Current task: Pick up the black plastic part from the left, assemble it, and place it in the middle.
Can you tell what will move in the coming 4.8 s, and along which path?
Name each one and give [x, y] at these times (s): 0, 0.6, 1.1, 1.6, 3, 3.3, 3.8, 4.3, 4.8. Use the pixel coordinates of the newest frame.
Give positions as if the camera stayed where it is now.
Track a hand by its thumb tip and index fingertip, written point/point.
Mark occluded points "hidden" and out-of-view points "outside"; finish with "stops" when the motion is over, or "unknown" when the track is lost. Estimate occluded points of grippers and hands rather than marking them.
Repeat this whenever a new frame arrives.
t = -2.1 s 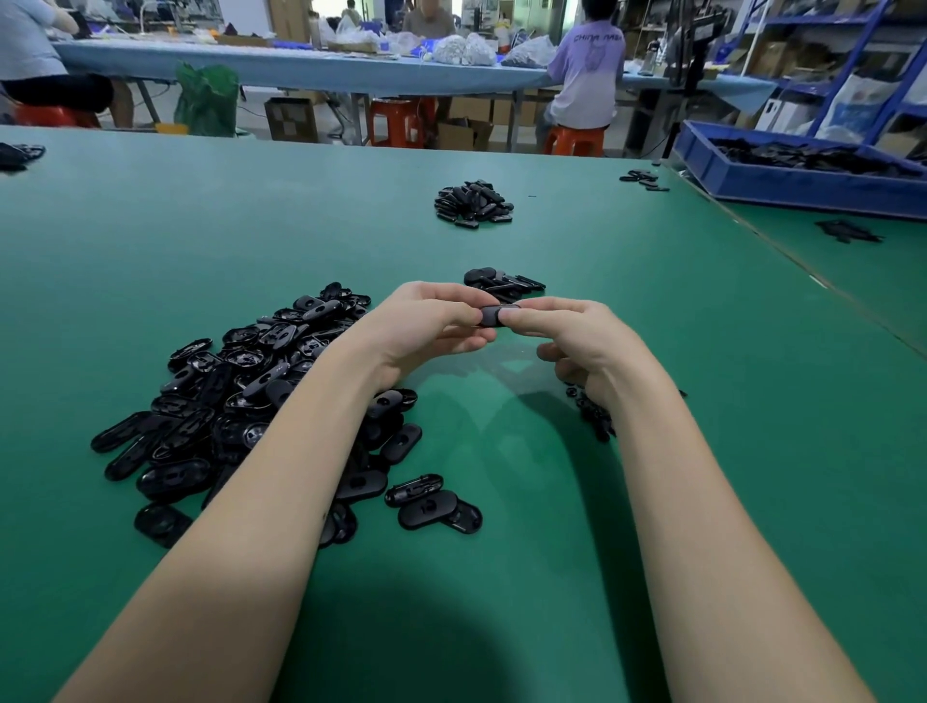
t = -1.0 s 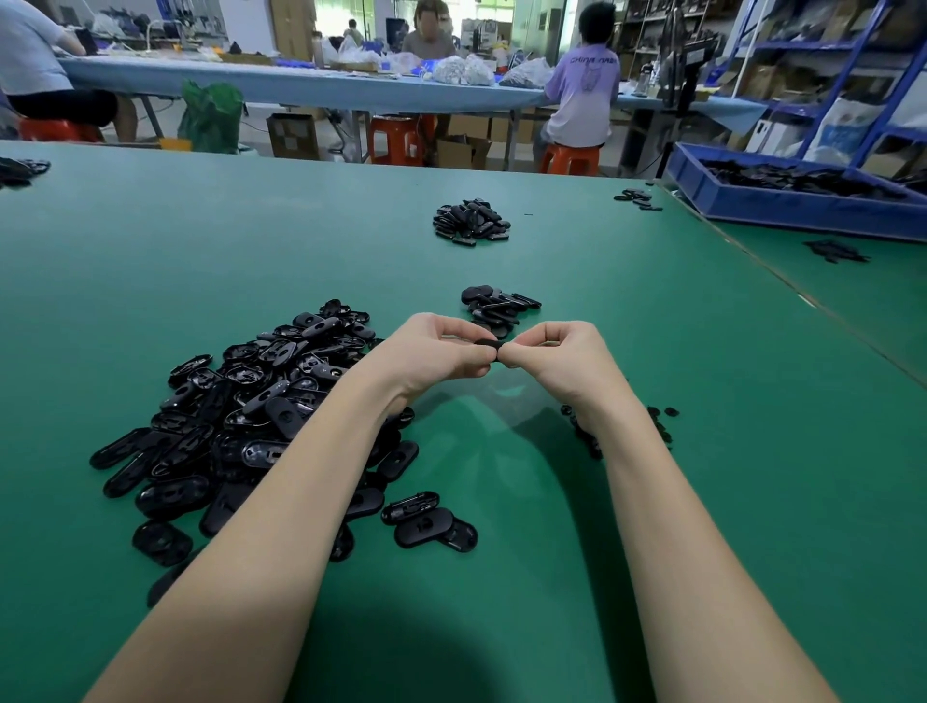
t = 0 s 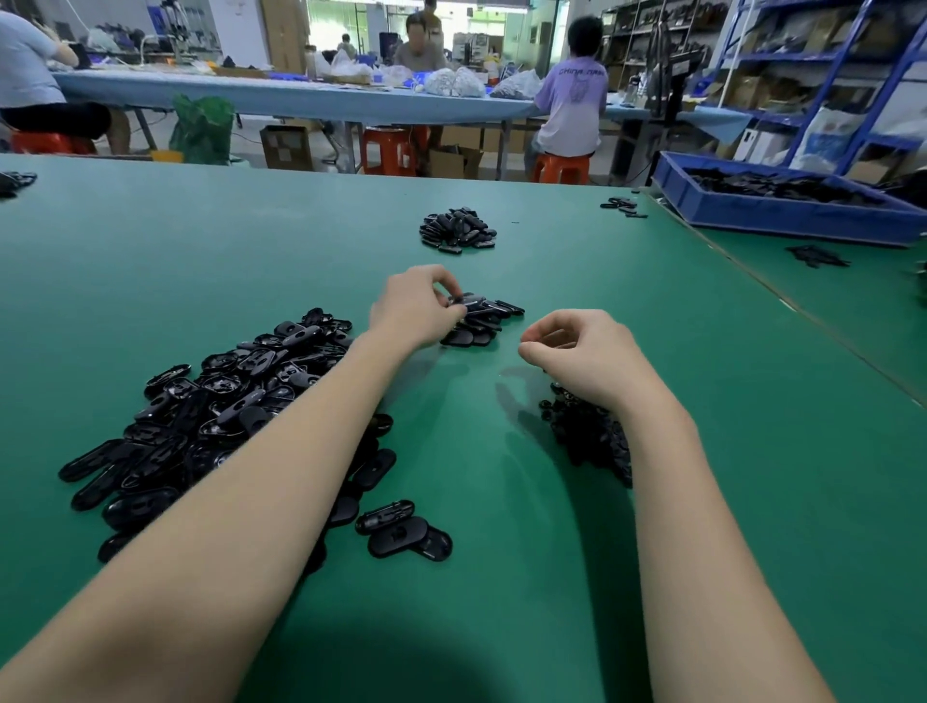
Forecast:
small black round insert: hidden hidden hidden hidden hidden [481, 438] [480, 432] [482, 373] hidden
left hand: [464, 304]/[461, 297] [446, 318]/[447, 321] [413, 297]/[435, 343] [430, 327]/[442, 336] [472, 374]/[473, 365] [462, 374]/[464, 361] [459, 375]/[457, 361] [463, 371]/[464, 359] [466, 371]/[470, 361]
right hand: [525, 345]/[523, 345] [480, 374]/[476, 374] [387, 431]/[375, 411] [476, 376]/[468, 372] [497, 359]/[492, 363] [500, 381]/[494, 381] [480, 435]/[477, 422] [488, 380]/[487, 378] [492, 365]/[484, 361]

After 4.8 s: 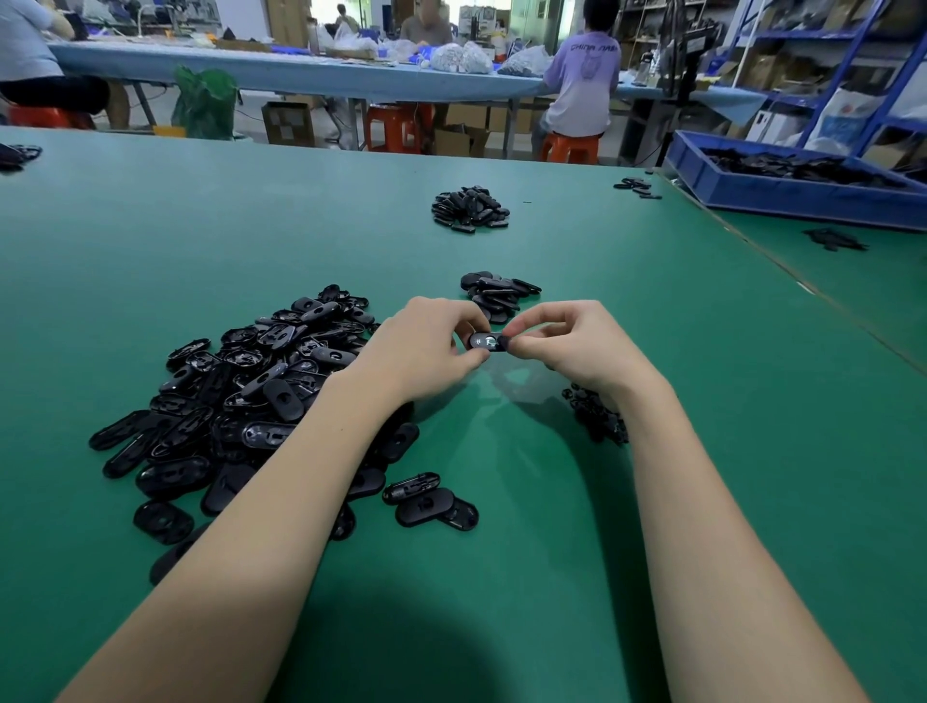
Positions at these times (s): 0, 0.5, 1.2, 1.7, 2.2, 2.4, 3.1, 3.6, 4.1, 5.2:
black oval plastic part: [488, 342] [493, 336] [490, 331] [491, 332] [489, 334] [490, 319] [504, 269] [501, 284] hidden hidden
black oval plastic part: [433, 366] [433, 366] [433, 366] [433, 366] [433, 366] [433, 366] [433, 366] [433, 366] [425, 367] [494, 343]
left hand: [487, 348]/[490, 338] [494, 349]/[501, 336] [499, 338]/[506, 335] [495, 339]/[504, 335] [495, 342]/[500, 336] [492, 331]/[496, 315] [500, 270]/[499, 263] [492, 275]/[491, 270] [443, 305]/[447, 311] [491, 335]/[503, 320]
right hand: [513, 342]/[505, 338] [504, 339]/[509, 338] [490, 343]/[509, 346] [501, 344]/[506, 348] [496, 343]/[508, 347] [499, 332]/[510, 329] [514, 340]/[517, 346] [510, 345]/[513, 350] [425, 367]/[441, 351] [556, 399]/[563, 384]

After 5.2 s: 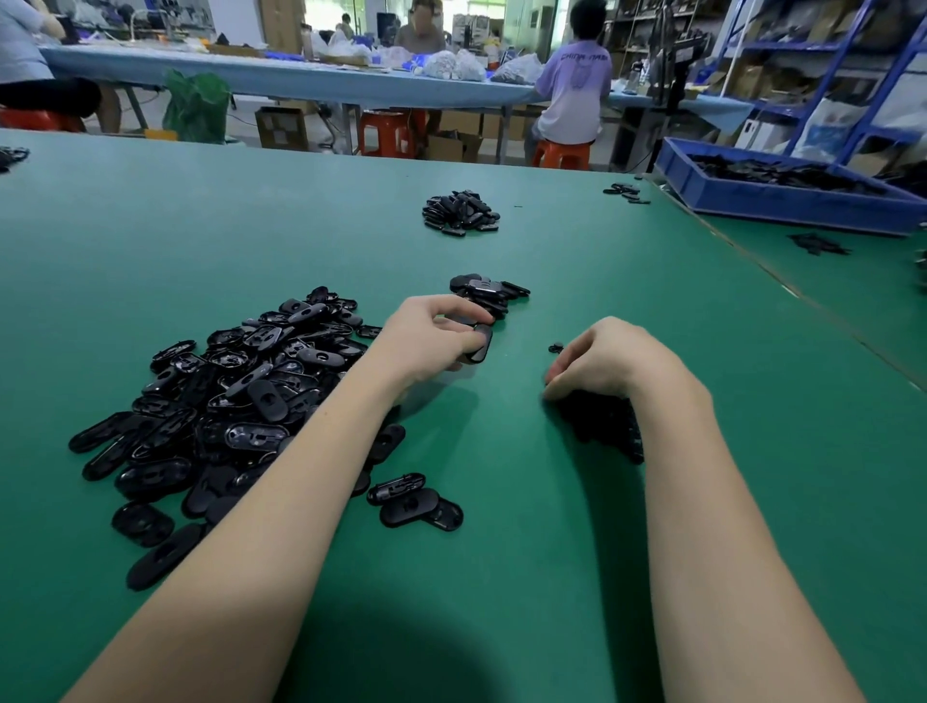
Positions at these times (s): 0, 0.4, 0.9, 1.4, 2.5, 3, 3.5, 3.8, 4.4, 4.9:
black oval plastic part: [479, 344] [476, 332] [477, 320] [490, 327] [481, 322] [482, 317] [462, 319] [486, 262] hidden hidden
small black round insert: hidden hidden [509, 345] [495, 325] hidden hidden hidden hidden hidden hidden
left hand: [479, 337]/[491, 321] [472, 347]/[473, 316] [474, 338]/[480, 309] [487, 341]/[500, 317] [478, 337]/[479, 323] [481, 330]/[482, 315] [467, 333]/[463, 317] [476, 265]/[480, 259] [465, 260]/[470, 268] [449, 298]/[451, 340]
right hand: [543, 400]/[550, 385] [555, 380]/[551, 377] [509, 344]/[505, 344] [499, 327]/[501, 321] [493, 329]/[501, 330] [495, 324]/[505, 323] [510, 334]/[515, 337] [506, 342]/[509, 345] [504, 345]/[505, 349] [431, 382]/[427, 378]

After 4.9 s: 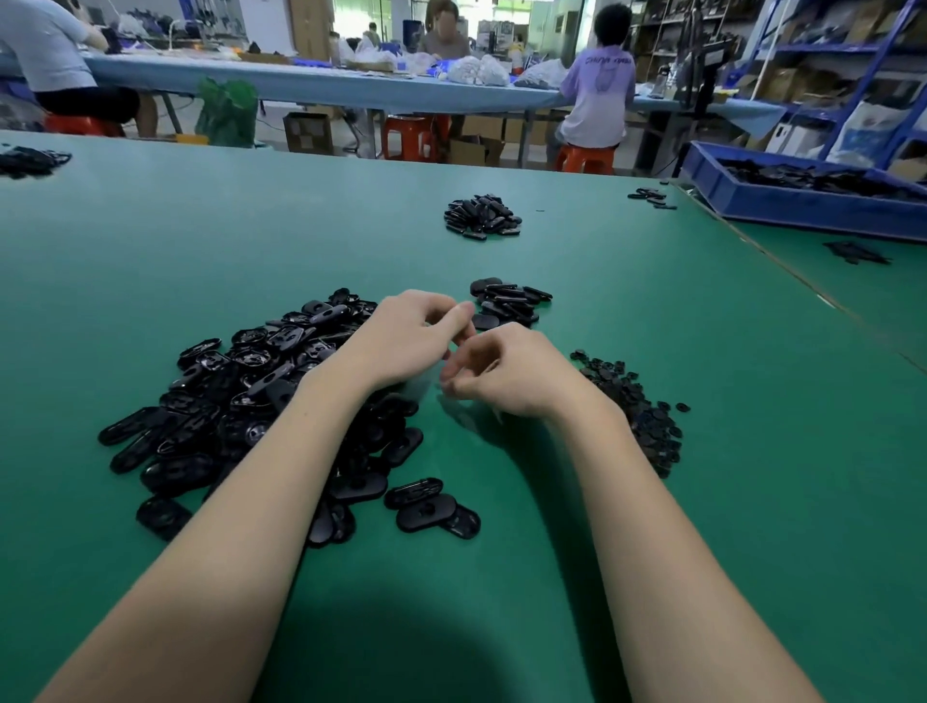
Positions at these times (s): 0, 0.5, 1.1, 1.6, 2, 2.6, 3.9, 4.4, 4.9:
black oval plastic part: hidden [435, 391] [500, 350] [502, 349] [506, 348] [508, 342] [504, 329] stops
small black round insert: hidden hidden hidden [548, 367] [516, 348] hidden hidden hidden hidden
left hand: [470, 302]/[471, 344] [459, 305]/[461, 343] [498, 355]/[500, 344] [499, 354]/[502, 341] [503, 355]/[507, 338] [507, 353]/[511, 336] [494, 331]/[501, 327] [496, 338]/[499, 331] [496, 339]/[497, 331]
right hand: [449, 386]/[445, 382] [450, 394]/[448, 385] [559, 383]/[561, 378] [549, 370]/[553, 370] [514, 346]/[521, 349] [520, 341]/[524, 341] [508, 332]/[521, 335] stops

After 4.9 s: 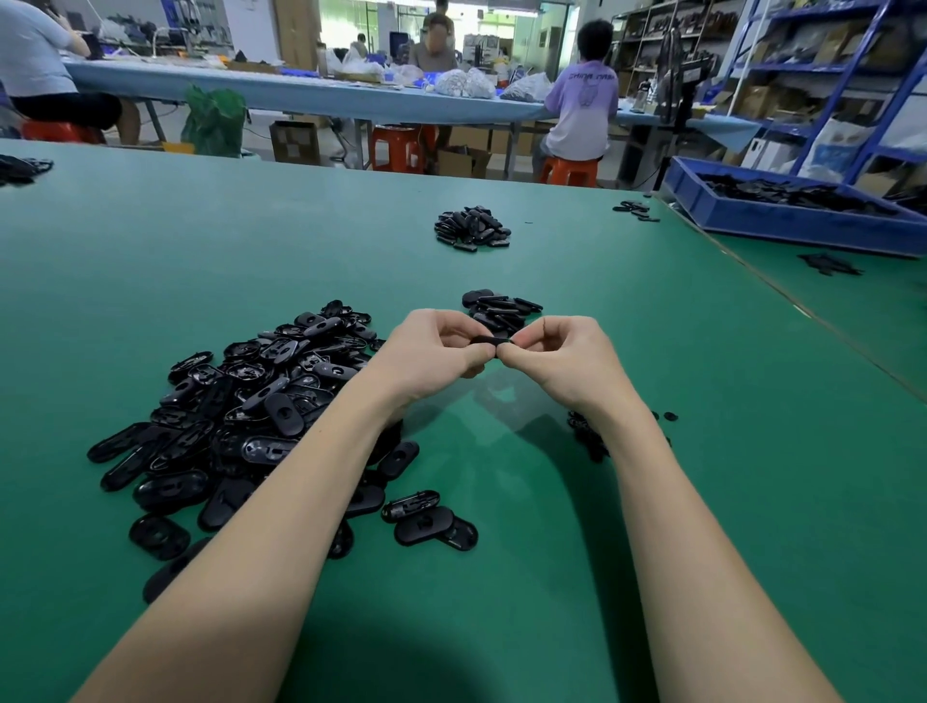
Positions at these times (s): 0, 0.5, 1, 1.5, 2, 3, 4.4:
black oval plastic part: [491, 341] [478, 335] [492, 295] hidden hidden hidden hidden
left hand: [490, 350]/[491, 343] [487, 359]/[481, 341] [489, 292]/[496, 289] [460, 316]/[450, 305] [397, 335]/[379, 313] [399, 344]/[418, 346] [492, 349]/[499, 341]
right hand: [498, 348]/[514, 352] [529, 343]/[528, 343] [524, 347]/[519, 353] [508, 359]/[503, 364] [466, 376]/[465, 383] [472, 377]/[471, 382] [566, 389]/[566, 386]

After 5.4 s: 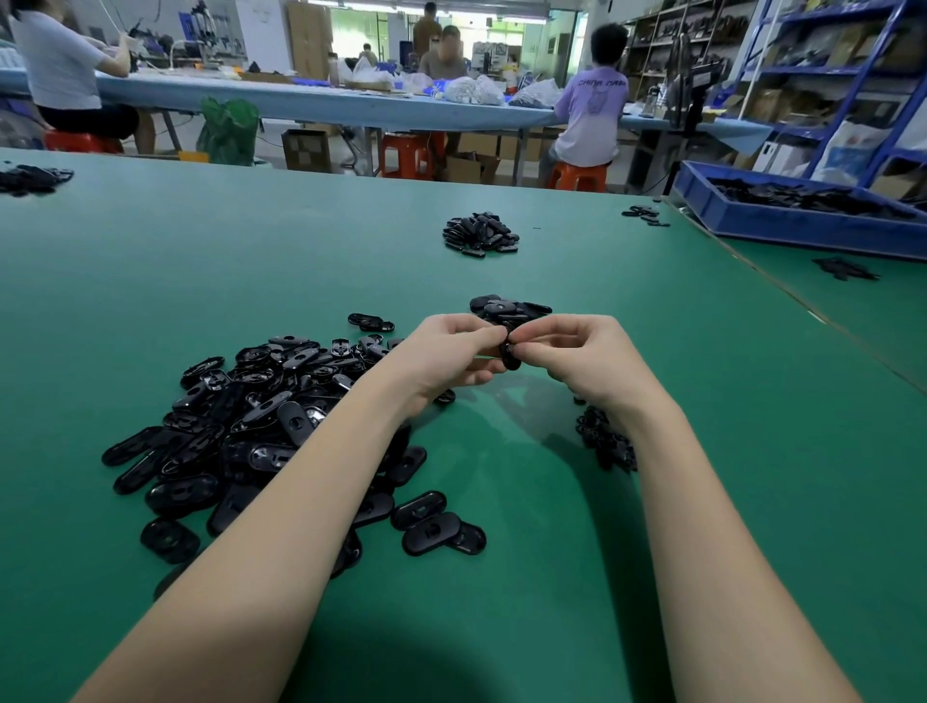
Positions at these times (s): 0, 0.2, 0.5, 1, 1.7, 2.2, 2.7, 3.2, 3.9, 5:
black oval plastic part: [508, 354] [510, 342] [513, 344] [513, 337] [504, 345] [508, 337] [487, 309] hidden hidden hidden
black oval plastic part: [442, 396] [442, 396] [442, 396] [442, 396] [442, 396] [442, 396] [442, 396] [442, 396] [443, 394] [495, 342]
left hand: [504, 331]/[504, 339] [497, 342]/[501, 326] [505, 355]/[508, 330] [508, 352]/[507, 327] [502, 360]/[508, 344] [506, 349]/[507, 335] [486, 320]/[487, 309] [495, 293]/[497, 292] [443, 394]/[462, 384] [468, 369]/[502, 329]
right hand: [518, 346]/[514, 342] [527, 345]/[524, 342] [527, 344]/[530, 344] [520, 334]/[530, 334] [513, 351]/[524, 355] [510, 342]/[526, 345] [525, 353]/[529, 353] [522, 360]/[522, 364] [531, 364]/[528, 369] [587, 387]/[577, 383]

